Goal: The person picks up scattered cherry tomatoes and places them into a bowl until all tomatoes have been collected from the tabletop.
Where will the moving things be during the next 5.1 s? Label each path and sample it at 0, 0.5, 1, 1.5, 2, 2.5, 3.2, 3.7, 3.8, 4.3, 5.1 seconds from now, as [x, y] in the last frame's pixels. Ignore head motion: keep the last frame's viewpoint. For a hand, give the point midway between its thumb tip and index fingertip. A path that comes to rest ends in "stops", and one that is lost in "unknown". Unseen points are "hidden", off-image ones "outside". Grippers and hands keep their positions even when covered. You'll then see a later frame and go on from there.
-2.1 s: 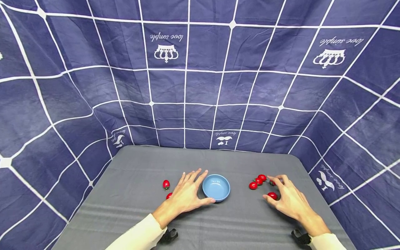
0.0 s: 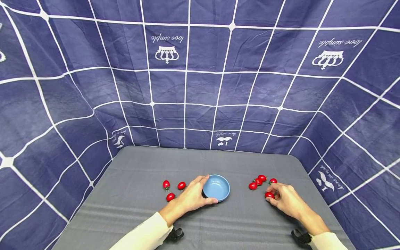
red cherry tomato: [270, 195] [264, 191] [253, 185] [238, 179] [225, 178] [217, 179] [213, 193] stops
right hand: [266, 199] [261, 195] [251, 189] [235, 183] [222, 181] [214, 182] [212, 183] [217, 181] [219, 180] [232, 177] [250, 187]

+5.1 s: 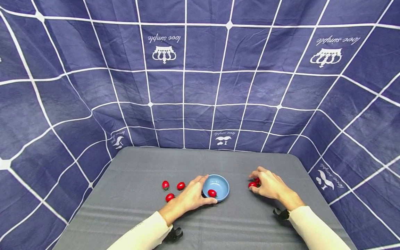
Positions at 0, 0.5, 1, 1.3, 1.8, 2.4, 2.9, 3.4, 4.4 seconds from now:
red cherry tomato: [252, 185] [252, 185] [250, 185] [250, 185] [249, 184] [245, 180] [236, 178] [226, 176] [209, 188]
right hand: [250, 186] [249, 188] [248, 189] [247, 189] [247, 188] [244, 184] [235, 182] [223, 180] [212, 181]

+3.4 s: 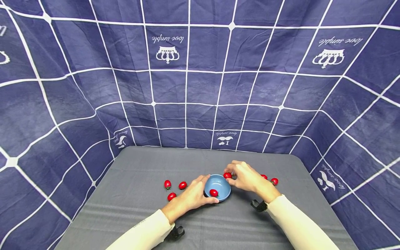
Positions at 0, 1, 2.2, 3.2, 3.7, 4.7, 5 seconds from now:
red cherry tomato: [227, 176] [211, 188] stops
red cherry tomato: [259, 181] [259, 181] [259, 181] [259, 181] [258, 182] [251, 181] [247, 178]
right hand: [225, 180] [214, 181] [233, 176] [257, 181] [254, 186] [247, 183] [245, 181]

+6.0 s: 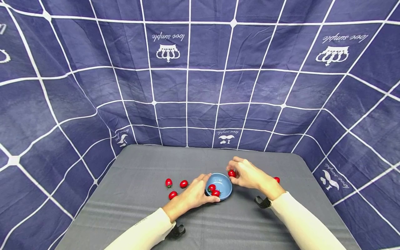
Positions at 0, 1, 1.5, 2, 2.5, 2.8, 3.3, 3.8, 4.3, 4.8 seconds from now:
red cherry tomato: [231, 174] [219, 176] [220, 187] stops
right hand: [229, 177] [216, 180] [216, 179] [223, 178] [235, 177] [242, 176] [251, 176] [260, 176] [261, 180] [260, 181]

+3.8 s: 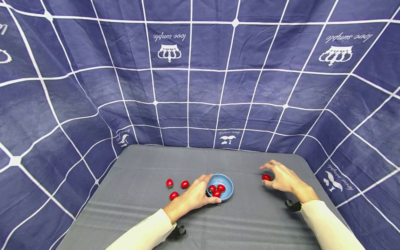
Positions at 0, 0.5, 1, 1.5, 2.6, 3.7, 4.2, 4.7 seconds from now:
red cherry tomato: [266, 177] [266, 177] [266, 178] [265, 177] [262, 176] [244, 178] [239, 179] [233, 180]
right hand: [261, 177] [262, 180] [261, 182] [262, 182] [259, 179] [242, 181] [234, 183] [228, 185]

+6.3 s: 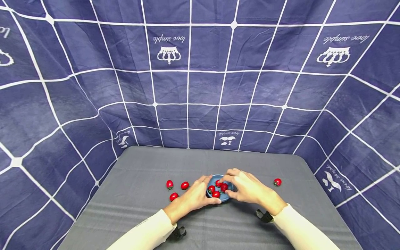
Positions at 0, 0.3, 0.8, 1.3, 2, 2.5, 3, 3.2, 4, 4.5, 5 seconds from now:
right hand: [222, 190] [225, 190] [232, 186] [243, 182] [254, 181] [261, 181] [265, 181] [266, 182] [272, 184] stops

